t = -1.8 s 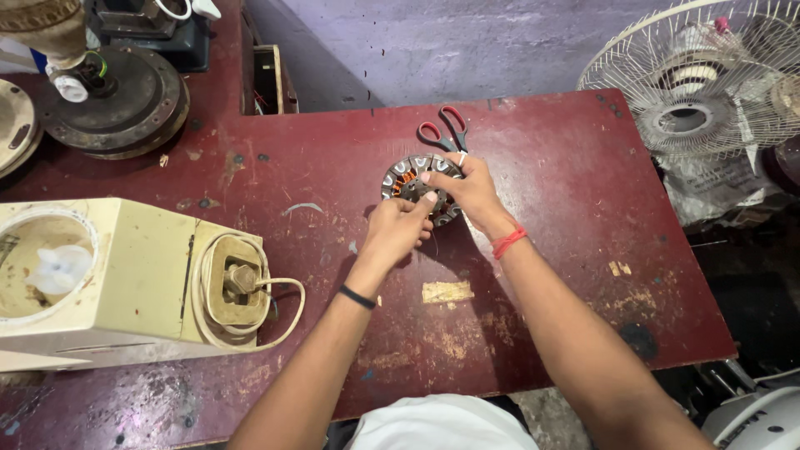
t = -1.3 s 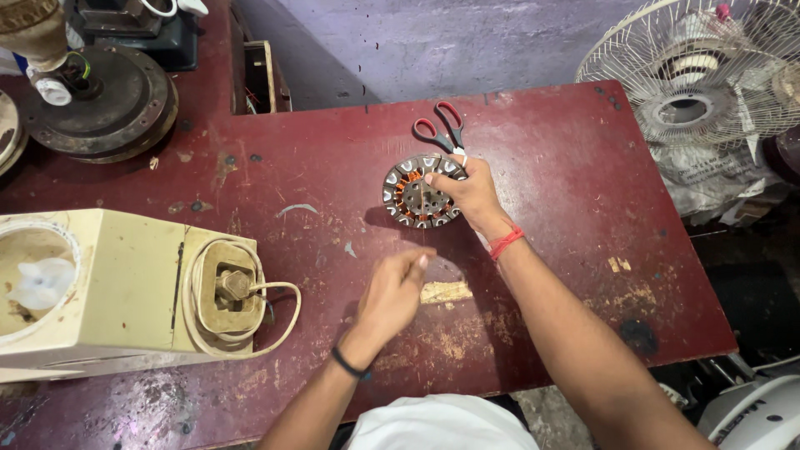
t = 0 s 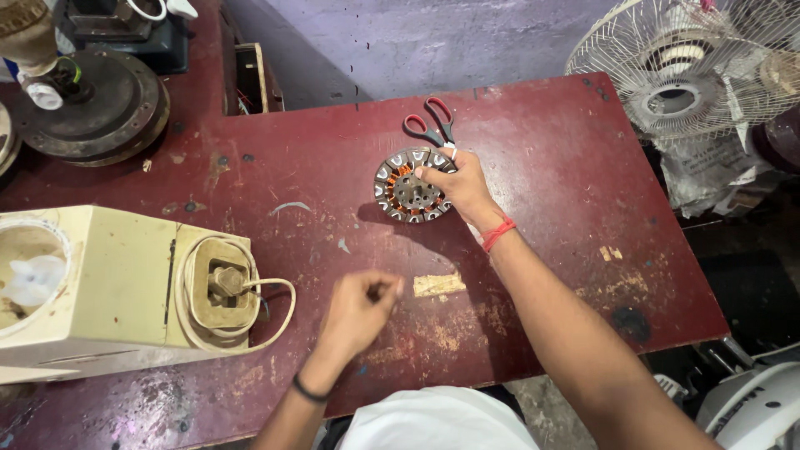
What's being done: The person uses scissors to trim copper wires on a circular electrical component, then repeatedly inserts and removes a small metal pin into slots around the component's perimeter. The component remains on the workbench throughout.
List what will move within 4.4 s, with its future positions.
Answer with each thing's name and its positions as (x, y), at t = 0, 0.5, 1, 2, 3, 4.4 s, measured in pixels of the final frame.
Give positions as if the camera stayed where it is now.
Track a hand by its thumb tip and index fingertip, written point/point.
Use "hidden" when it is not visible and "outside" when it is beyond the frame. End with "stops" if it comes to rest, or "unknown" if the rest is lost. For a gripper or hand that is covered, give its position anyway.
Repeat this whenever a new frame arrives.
thin copper wire strand: (408, 238) (413, 224) (419, 209) (412, 169) (412, 189) (414, 226)
left hand: (398, 287)/(399, 288) (384, 272)/(368, 261) (414, 224)/(422, 224) (408, 157)/(398, 162) (412, 196)/(407, 188) (414, 267)/(422, 262)
right hand: (419, 172)/(420, 165) (423, 178)/(423, 151) (417, 195)/(412, 180) (428, 168)/(424, 143) (426, 175)/(421, 164) (418, 182)/(419, 170)

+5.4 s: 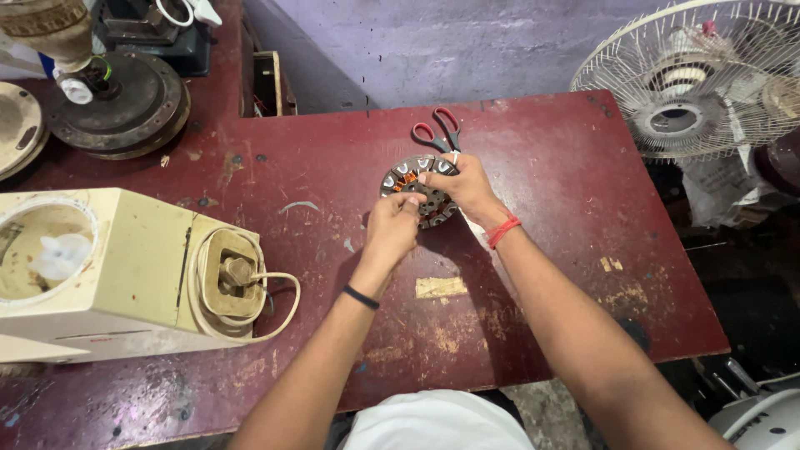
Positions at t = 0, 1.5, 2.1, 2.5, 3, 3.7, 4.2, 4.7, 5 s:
thin copper wire strand: (419, 195) (420, 195) (419, 191) (418, 187) (417, 183) (418, 181) (420, 190) (419, 211) (418, 226)
left hand: (415, 200)/(425, 204) (411, 203)/(419, 203) (394, 353)/(408, 353) (413, 328)/(423, 335) (398, 182)/(413, 194) (411, 177)/(422, 193) (414, 190)/(425, 207) (418, 232)/(430, 248) (415, 256)/(427, 270)
right hand: (421, 178)/(425, 175) (422, 175)/(423, 173) (427, 182)/(429, 159) (425, 201)/(415, 187) (431, 178)/(430, 162) (429, 179)/(428, 149) (426, 185)/(423, 169) (427, 185)/(425, 169) (427, 195)/(423, 170)

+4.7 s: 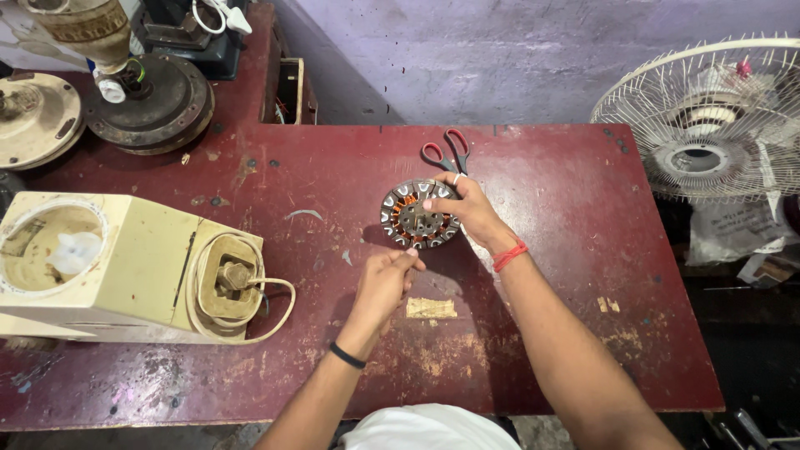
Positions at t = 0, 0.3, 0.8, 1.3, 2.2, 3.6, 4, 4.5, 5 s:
thin copper wire strand: (414, 231) (411, 247) (408, 259) (410, 257) (412, 218) hidden (415, 231) (413, 203) (417, 196)
left hand: (411, 253)/(420, 270) (405, 276)/(416, 291) (387, 315)/(409, 315) (390, 317)/(412, 323) (404, 224)/(412, 226) (406, 267)/(410, 258) (413, 249)/(421, 246) (407, 198)/(403, 203) (408, 189)/(407, 195)
right hand: (426, 206)/(427, 189) (425, 215)/(425, 190) (425, 210)/(424, 192) (423, 199)/(424, 194) (422, 203)/(423, 194) (431, 213)/(428, 180) (418, 217)/(416, 205) (421, 204)/(437, 188) (426, 197)/(428, 171)

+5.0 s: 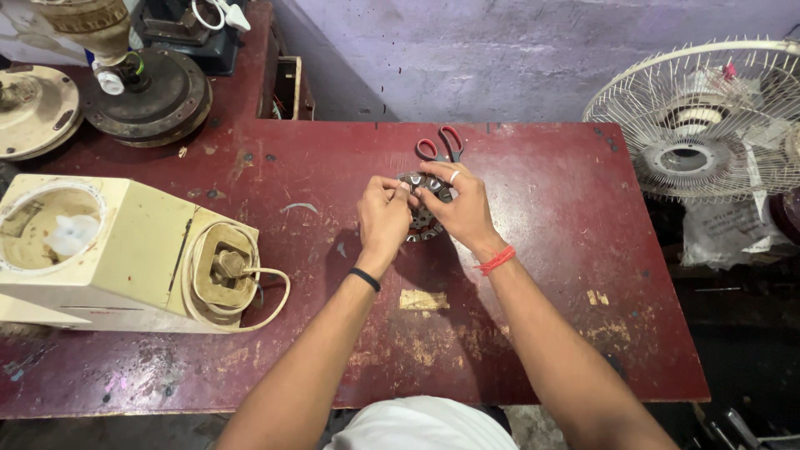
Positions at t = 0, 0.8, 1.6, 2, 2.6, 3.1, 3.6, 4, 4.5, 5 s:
thin copper wire strand: (412, 190) (413, 195) (408, 214) (408, 217) (409, 228) (404, 247) (409, 222) (412, 201) hidden hidden
left hand: (404, 182)/(403, 189) (406, 192)/(403, 195) (404, 228)/(412, 225) (403, 238)/(414, 236) (405, 251)/(416, 251) (389, 292)/(401, 291) (361, 256)/(365, 248) (398, 209)/(410, 207) (371, 321)/(382, 322) (356, 348)/(373, 338)
right hand: (422, 190)/(424, 165) (420, 196)/(411, 180) (416, 205)/(416, 185) (416, 203)/(417, 184) (415, 195)/(417, 189) (415, 195)/(418, 193) (419, 195)/(419, 183) (417, 193)/(419, 188) (417, 193)/(419, 187) (419, 204)/(422, 176)

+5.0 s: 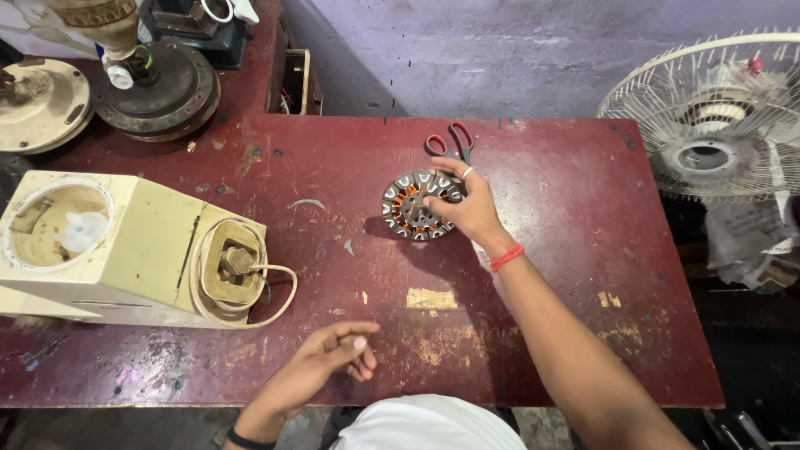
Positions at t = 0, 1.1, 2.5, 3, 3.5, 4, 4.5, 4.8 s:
thin copper wire strand: hidden (422, 195) (413, 210) (412, 229) (412, 239) (414, 242) (410, 224) (408, 213)
left hand: (361, 343)/(378, 334) (413, 188)/(423, 202) (409, 217)/(421, 233) (402, 255)/(417, 262) (397, 280)/(414, 276) (405, 290)/(422, 288) (402, 314)/(409, 305) (395, 228)/(403, 230)

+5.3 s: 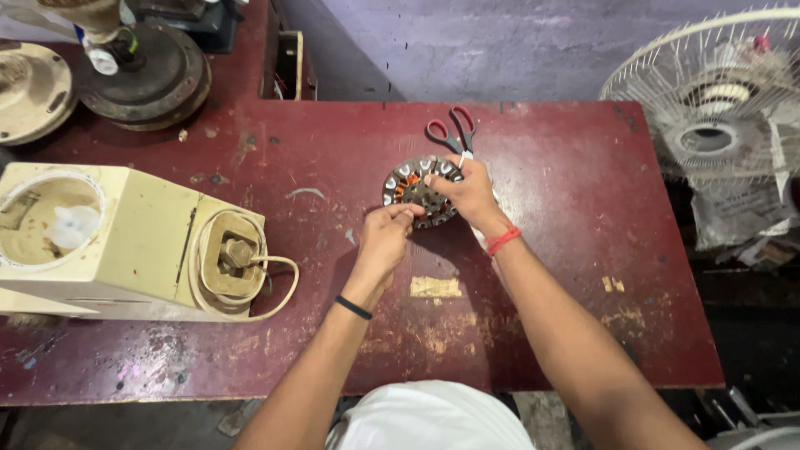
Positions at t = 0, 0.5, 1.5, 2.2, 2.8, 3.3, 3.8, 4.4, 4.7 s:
thin copper wire strand: (416, 202) (413, 224) (418, 199) (418, 222) (421, 203) (423, 188) (426, 182) (422, 185) (421, 195)
left hand: (410, 210)/(424, 210) (405, 262)/(417, 264) (405, 209)/(417, 215) (416, 264)/(424, 269) (406, 289)/(414, 298) (405, 183)/(417, 198) (414, 176)/(426, 191) (418, 178)/(427, 198) (419, 197)/(429, 216)
right hand: (427, 179)/(429, 172) (430, 179)/(430, 170) (425, 180)/(428, 172) (424, 181)/(426, 175) (424, 207)/(418, 193) (438, 185)/(437, 176) (435, 183)/(439, 151) (430, 183)/(423, 164) (430, 189)/(425, 175)

